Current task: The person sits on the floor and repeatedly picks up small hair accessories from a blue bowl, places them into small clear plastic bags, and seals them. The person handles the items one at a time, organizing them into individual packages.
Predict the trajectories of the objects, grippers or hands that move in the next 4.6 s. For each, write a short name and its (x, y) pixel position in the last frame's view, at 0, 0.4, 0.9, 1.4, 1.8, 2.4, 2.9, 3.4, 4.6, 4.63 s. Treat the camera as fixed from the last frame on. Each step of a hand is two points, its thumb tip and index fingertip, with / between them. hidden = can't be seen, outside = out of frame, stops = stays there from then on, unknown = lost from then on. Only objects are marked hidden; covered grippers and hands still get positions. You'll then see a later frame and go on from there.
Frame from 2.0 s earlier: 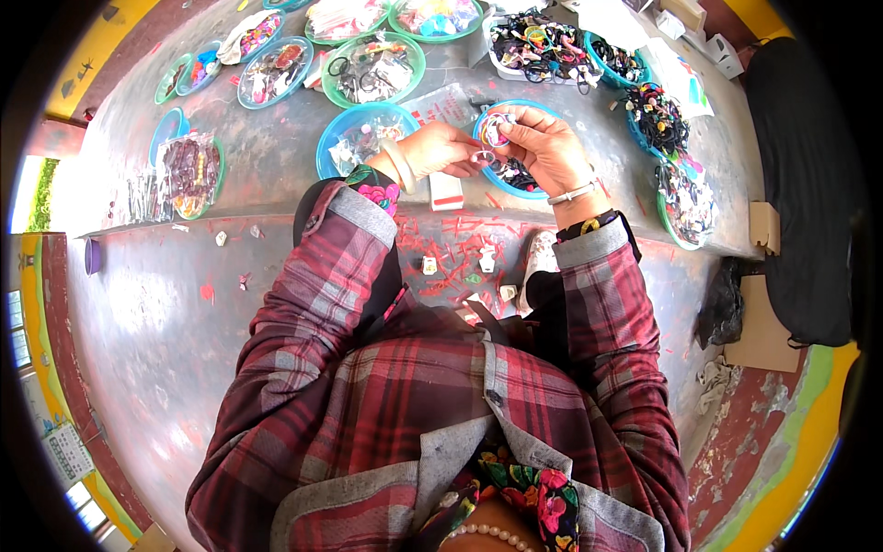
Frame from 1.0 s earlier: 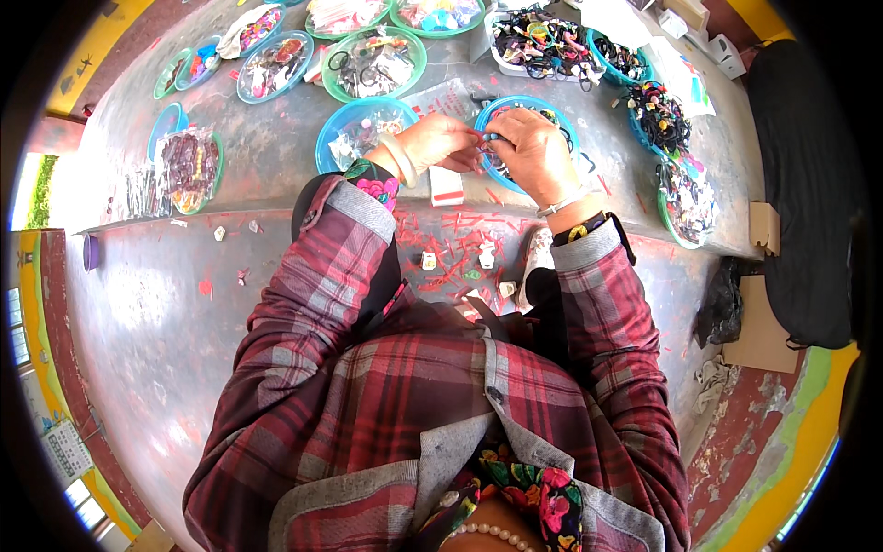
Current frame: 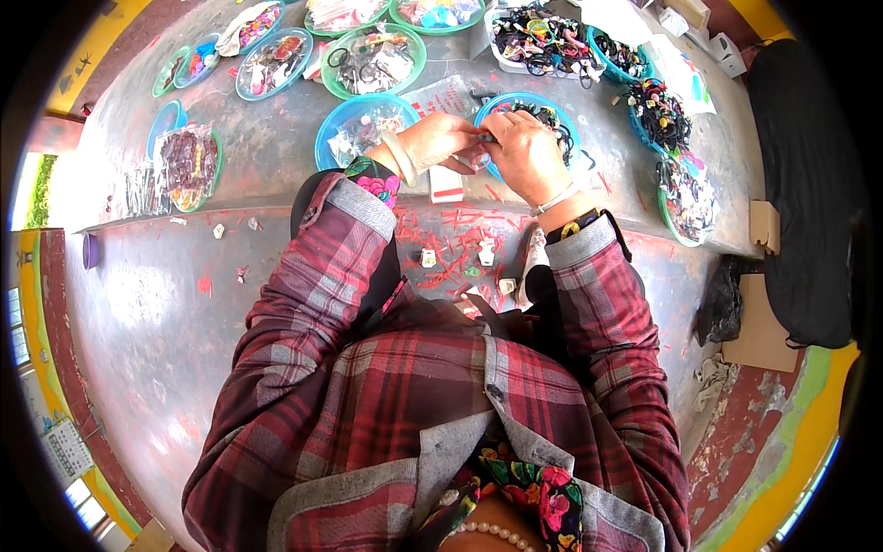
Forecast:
small clear plastic bag: (473, 155) (473, 153) (476, 149) (481, 118) (479, 126) (484, 119) (492, 128) (490, 129) (478, 140) (479, 140)
pink hair tie with charm: (477, 152) (475, 152) (478, 137) (482, 120) (481, 129) (484, 126) (492, 138) (490, 136) (476, 147) (476, 147)
left hand: (480, 138)/(490, 145) (477, 133)/(492, 137) (476, 126)/(491, 132) (461, 99)/(484, 101) (464, 101)/(487, 107) (462, 97)/(486, 101) (475, 100)/(494, 97) (477, 101)/(492, 102) (481, 114)/(495, 111) (484, 117)/(498, 114)
right hand: (494, 142)/(494, 136) (495, 134)/(491, 129) (493, 132)/(487, 122) (531, 119)/(516, 95) (516, 126)/(495, 101) (512, 117)/(514, 95) (507, 118)/(502, 115) (508, 112)/(504, 113) (500, 118)/(499, 109) (500, 118)/(499, 110)

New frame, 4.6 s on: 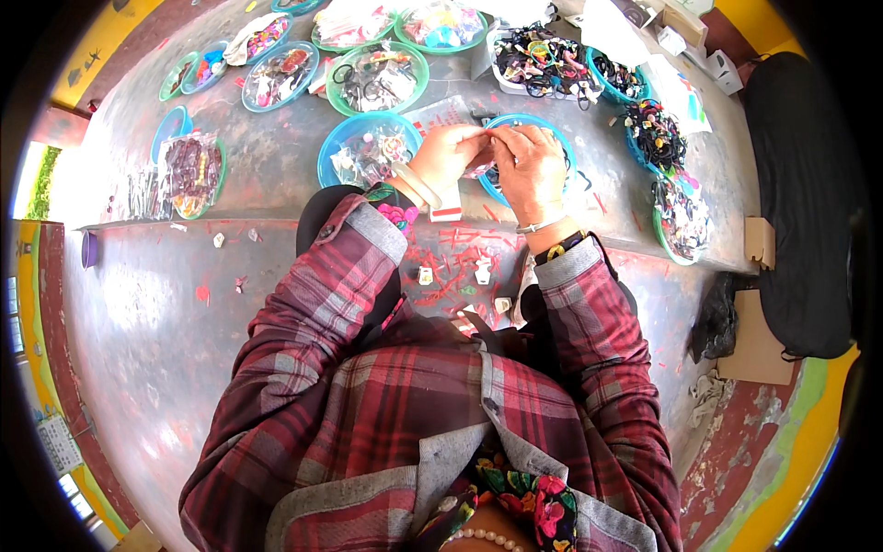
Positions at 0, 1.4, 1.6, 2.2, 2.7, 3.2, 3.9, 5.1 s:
small clear plastic bag: (477, 161) (486, 157) (485, 157) (473, 153) (453, 137) (452, 143) (453, 143) (485, 158)
pink hair tie with charm: (475, 168) hidden hidden (471, 163) (453, 147) (454, 151) (456, 153) (482, 168)
thin red adhesive backing strip: (484, 131) (492, 146) (492, 144) (519, 130) (493, 171) (468, 227) (460, 237) hidden
left hand: (482, 139)/(496, 136) (488, 156)/(496, 150) (488, 153)/(496, 149) (467, 124)/(484, 128) (439, 108)/(454, 112) (443, 113)/(459, 115) (448, 113)/(465, 117) (464, 122)/(483, 129)
right hand: (498, 141)/(498, 132) (500, 150)/(504, 150) (501, 148)/(501, 147) (544, 132)/(541, 128) (516, 167)/(512, 164) (481, 230)/(477, 224) (487, 240)/(474, 232) (508, 155)/(508, 145)

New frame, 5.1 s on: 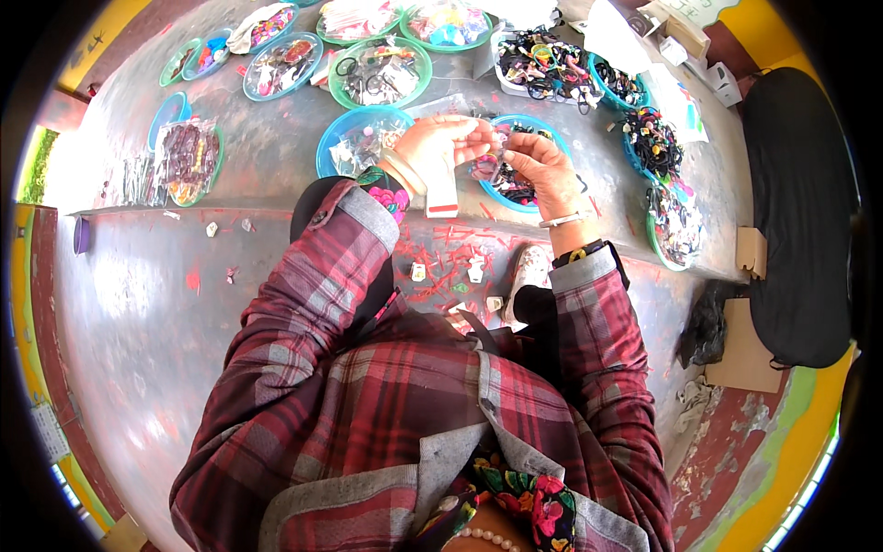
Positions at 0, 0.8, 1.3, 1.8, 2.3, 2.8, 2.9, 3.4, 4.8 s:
small clear plastic bag: (487, 156) (493, 165) (495, 169) (497, 170) (496, 168) (494, 171) (495, 171) (497, 166) (388, 148)
pink hair tie with charm: (484, 166) (492, 175) (493, 181) (497, 182) (495, 179) (494, 177) (495, 179) (498, 174) (392, 155)
left hand: (469, 119)/(487, 127) (488, 138)/(495, 142) (483, 135)/(495, 138) (479, 127)/(497, 134) (487, 138)/(493, 143) (491, 139)/(496, 143) (494, 142)/(499, 146) (489, 133)/(499, 141) (383, 121)/(385, 124)

